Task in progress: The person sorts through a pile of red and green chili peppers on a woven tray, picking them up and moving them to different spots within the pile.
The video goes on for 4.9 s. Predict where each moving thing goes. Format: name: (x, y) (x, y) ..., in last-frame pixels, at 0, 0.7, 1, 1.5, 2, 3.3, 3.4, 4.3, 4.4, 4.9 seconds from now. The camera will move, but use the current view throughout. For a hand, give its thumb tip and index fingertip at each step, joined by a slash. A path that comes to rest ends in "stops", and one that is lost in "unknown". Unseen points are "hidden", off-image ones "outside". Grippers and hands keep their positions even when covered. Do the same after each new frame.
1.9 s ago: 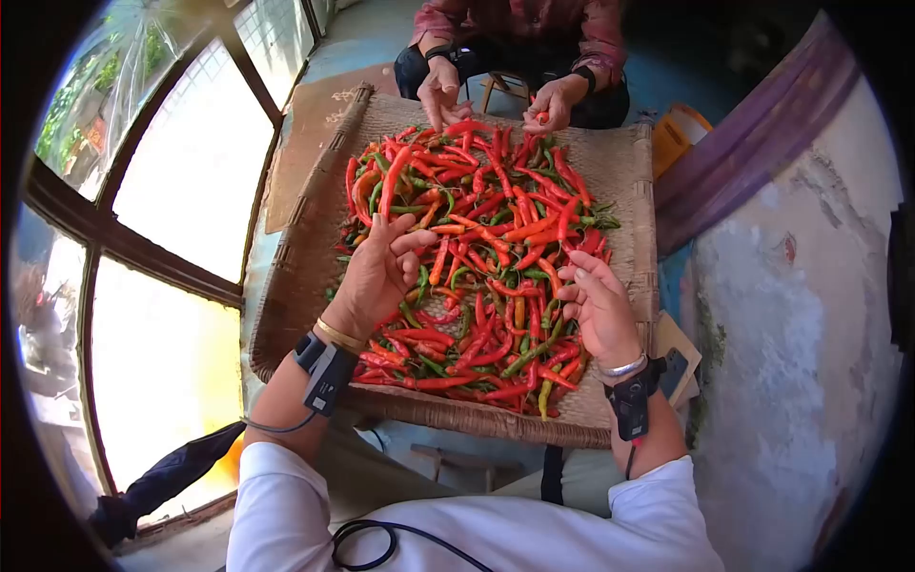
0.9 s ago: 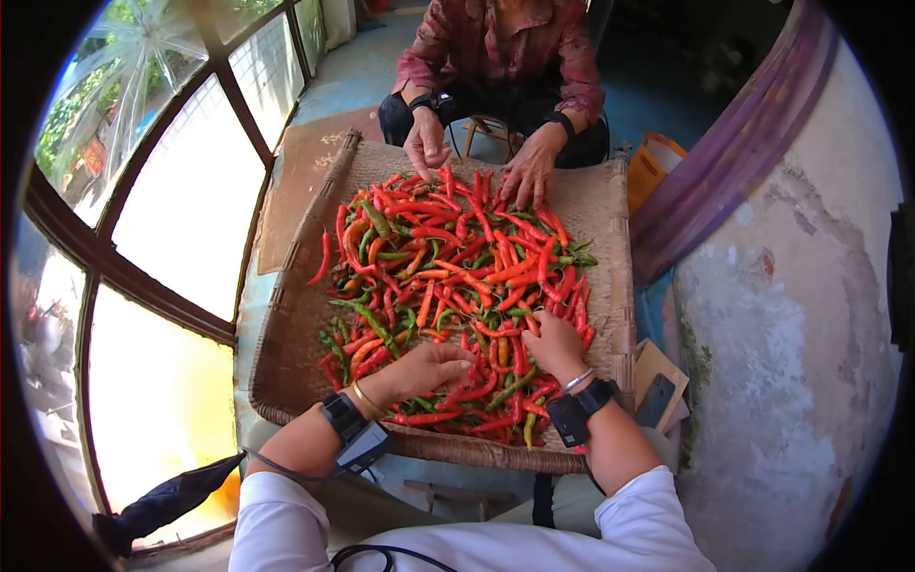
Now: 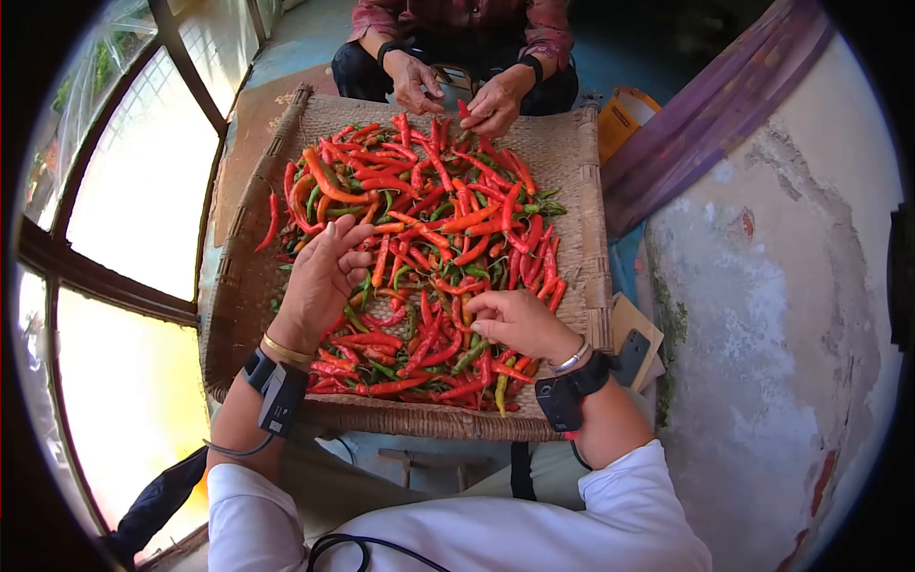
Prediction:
thick green chili: hidden (461, 329) (456, 316) (333, 221) (333, 221) hidden hidden hidden hidden hidden
tapered red chili: hidden hidden hidden (447, 343) (467, 303) (318, 203) stops
long red chili: hidden hidden hidden hidden hidden hidden hidden (463, 327) (463, 319) (419, 275)
left hand: (333, 224)/(352, 217) (438, 341)/(452, 327) (442, 349)/(441, 362) (416, 294)/(427, 270) (440, 333)/(438, 346) (427, 399)/(442, 382) (428, 403)/(443, 386) (451, 363)/(450, 368) (447, 350)/(450, 359) (350, 240)/(371, 241)
right hand: (474, 319)/(470, 305) (461, 323)/(456, 318) (475, 305)/(471, 307) (495, 320)/(477, 336) (544, 260)/(527, 248) (466, 410)/(452, 393) (466, 411)/(452, 398) (482, 296)/(474, 306) (494, 284)/(486, 295) (457, 369)/(454, 355)

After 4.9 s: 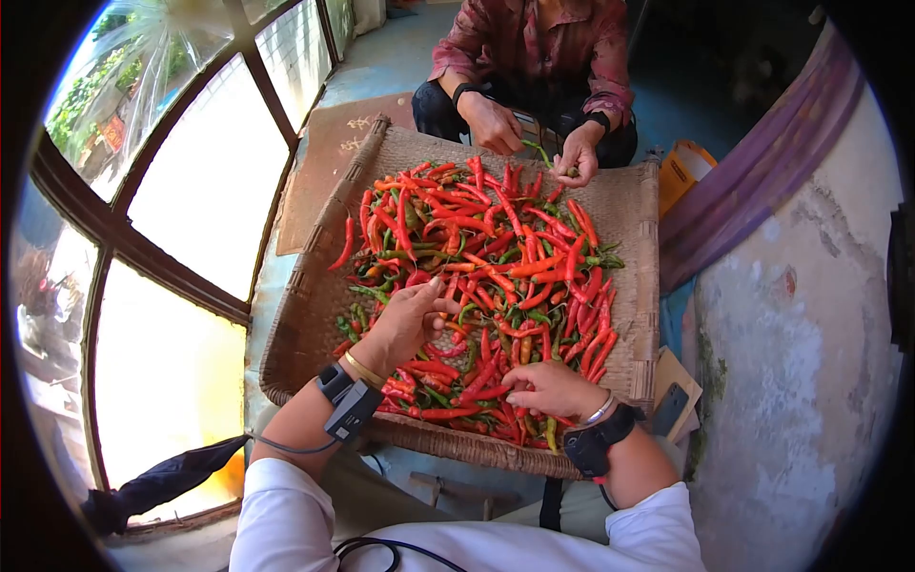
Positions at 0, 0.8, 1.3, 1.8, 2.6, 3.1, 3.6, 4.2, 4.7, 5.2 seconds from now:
long red chili: (485, 312) (432, 245) stops
plump red chili: hidden hidden (502, 379) (473, 280) hidden hidden hidden hidden hidden hidden
long orange-red chili: hidden hidden hidden hidden hidden hidden (510, 395) (518, 332) (426, 239) (426, 239)
left hand: (428, 274)/(446, 277) (495, 391)/(498, 384) (496, 399)/(525, 374) (468, 310)/(474, 321) (490, 389)/(494, 373) (489, 387)/(494, 371) (491, 392)/(496, 375) (489, 358)/(479, 371) (489, 346)/(497, 339) (493, 379)/(502, 362)
right hand: (511, 403)/(509, 390) (505, 425)/(495, 415) (520, 395)/(504, 366) (568, 324)/(555, 310) (555, 332)/(552, 324) (532, 351)/(533, 339) (517, 388)/(509, 372) (544, 333)/(537, 331) (525, 389)/(520, 363) (534, 388)/(536, 379)

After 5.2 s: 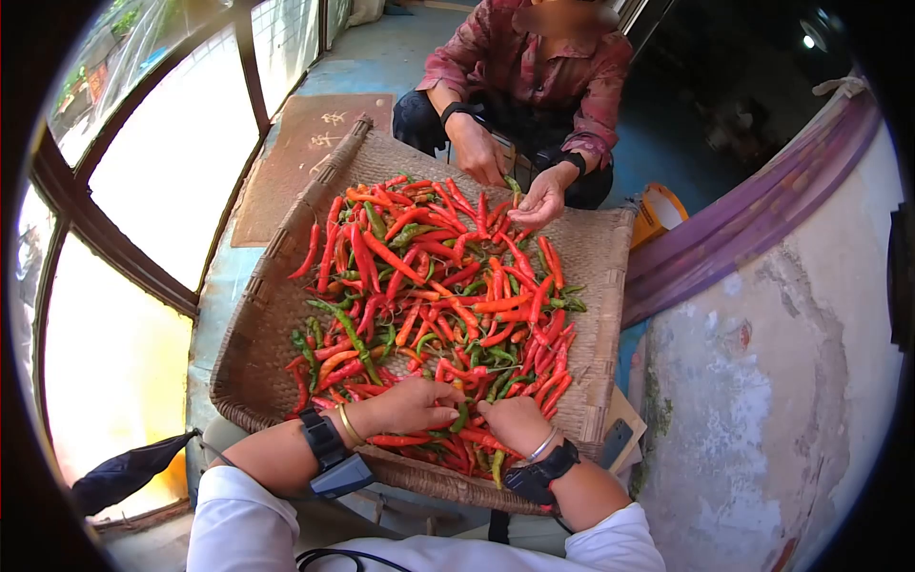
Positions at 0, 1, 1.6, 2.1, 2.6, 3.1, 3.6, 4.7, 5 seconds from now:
curved green chili: (459, 418) (417, 286) stops
olive green chili: hidden hidden (472, 417) (446, 335) hidden hidden hidden hidden hidden
left hand: (453, 416)/(462, 399) (452, 381)/(455, 391) (460, 434)/(472, 423) (441, 355)/(444, 369) (421, 330)/(431, 326) (457, 434)/(464, 416) (451, 444)/(454, 425) (442, 379)/(444, 365) (436, 434)/(449, 414)
right hand: (489, 423)/(491, 414) (473, 415)/(474, 431) (504, 404)/(495, 419) (522, 377)/(506, 375) (478, 434)/(476, 410) (460, 423)/(470, 419) (470, 432)/(464, 430) (462, 447)/(455, 425) (466, 448)/(460, 435)

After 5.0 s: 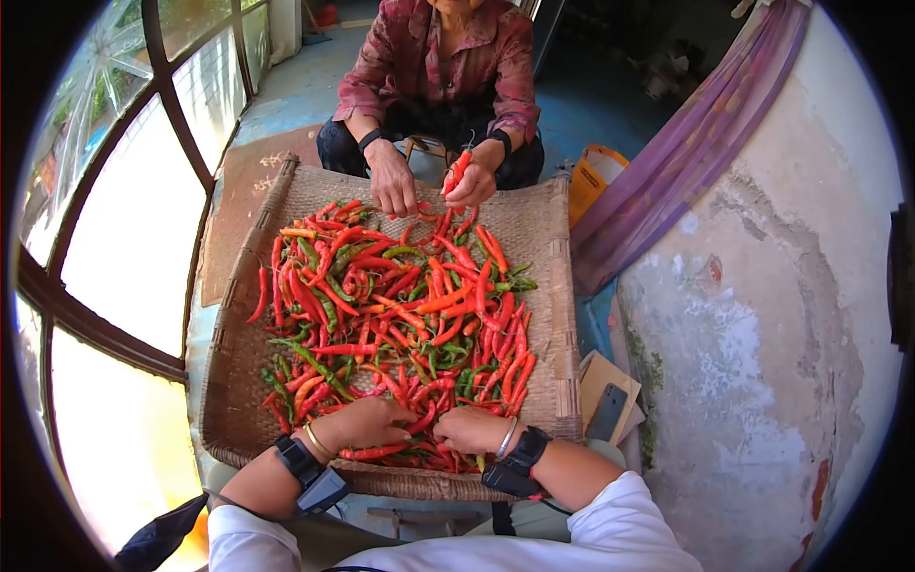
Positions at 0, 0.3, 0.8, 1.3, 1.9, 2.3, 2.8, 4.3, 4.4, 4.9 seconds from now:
glossy red chili: hidden hidden hidden (418, 411) (339, 307) (266, 285) (266, 285) hidden hidden hidden
yellow-green and orange chili: hidden hidden hidden hidden hidden hidden hidden (421, 386) (423, 390) (290, 238)
left hand: (407, 438)/(416, 416) (410, 444)/(421, 425) (411, 444)/(423, 423) (423, 423)/(427, 419) (297, 305)/(306, 312) (406, 392)/(414, 388) (403, 450)/(418, 430) (407, 392)/(413, 393) (400, 382)/(407, 390) (367, 349)/(384, 353)
right hand: (445, 446)/(436, 436) (442, 420)/(435, 410) (471, 436)/(468, 431) (428, 434)/(434, 425) (437, 430)/(438, 424) (443, 455)/(436, 439) (461, 459)/(457, 447) (440, 395)/(437, 408) (440, 397)/(436, 410) (436, 452)/(428, 433)

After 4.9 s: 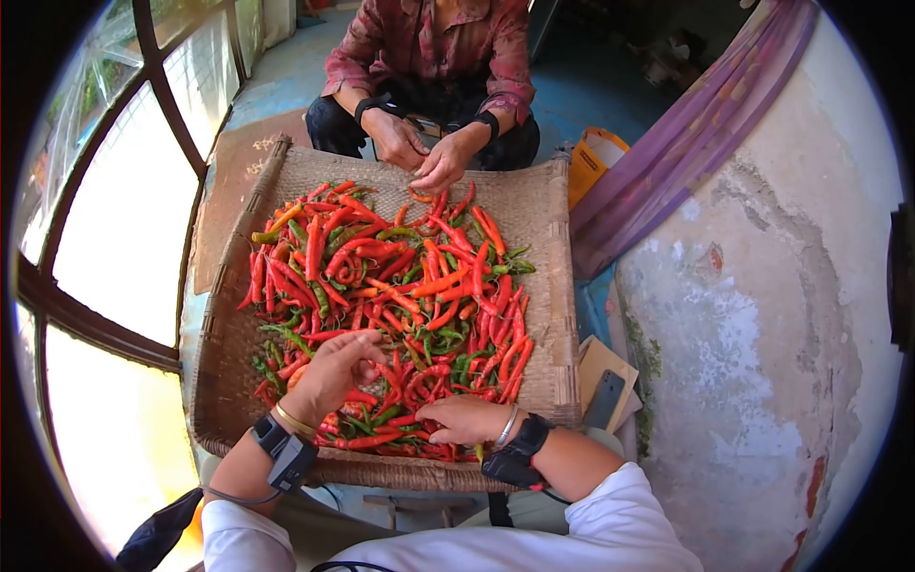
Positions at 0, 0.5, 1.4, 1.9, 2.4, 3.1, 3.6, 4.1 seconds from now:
slender red chili: hidden hidden (416, 423) (434, 389) (288, 246) (307, 253) stops
left hand: (359, 335)/(377, 339) (402, 437)/(412, 417) (406, 439)/(405, 426) (415, 416)/(414, 409) (292, 276)/(308, 278) (393, 376)/(401, 350) (416, 420)/(426, 387) (400, 386)/(404, 386)
right hand: (431, 441)/(423, 421) (427, 433)/(431, 423) (420, 414)/(415, 413) (458, 356)/(449, 353) (427, 405)/(421, 383) (420, 440)/(402, 414) (420, 424)/(411, 416) (445, 373)/(433, 363)

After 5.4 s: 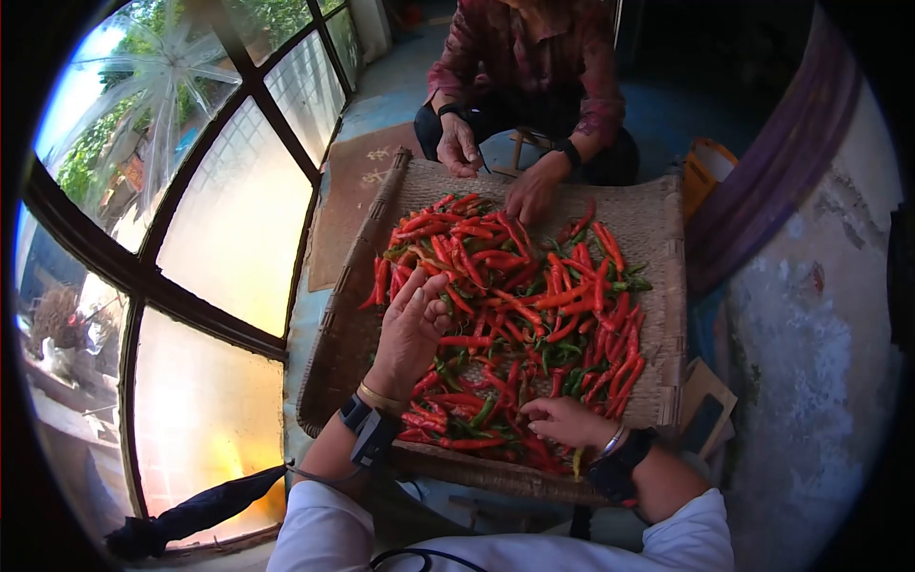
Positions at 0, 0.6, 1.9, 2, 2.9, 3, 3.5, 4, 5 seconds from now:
mottled olive chili: hidden hidden (539, 378) (525, 350) hidden hidden hidden hidden hidden
left hand: (417, 287)/(425, 268) (523, 427)/(532, 408) (520, 383)/(521, 395) (500, 354)/(509, 365) (515, 432)/(528, 415) (515, 435)/(528, 419) (527, 428)/(531, 416) (525, 400)/(521, 407) (503, 414)/(510, 392)
right hand: (531, 427)/(525, 412) (526, 442)/(521, 426) (592, 356)/(575, 360) (592, 357)/(575, 358) (525, 461)/(519, 439) (531, 466)/(522, 448) (527, 433)/(530, 427) (532, 421)/(535, 430) (569, 422)/(575, 403)

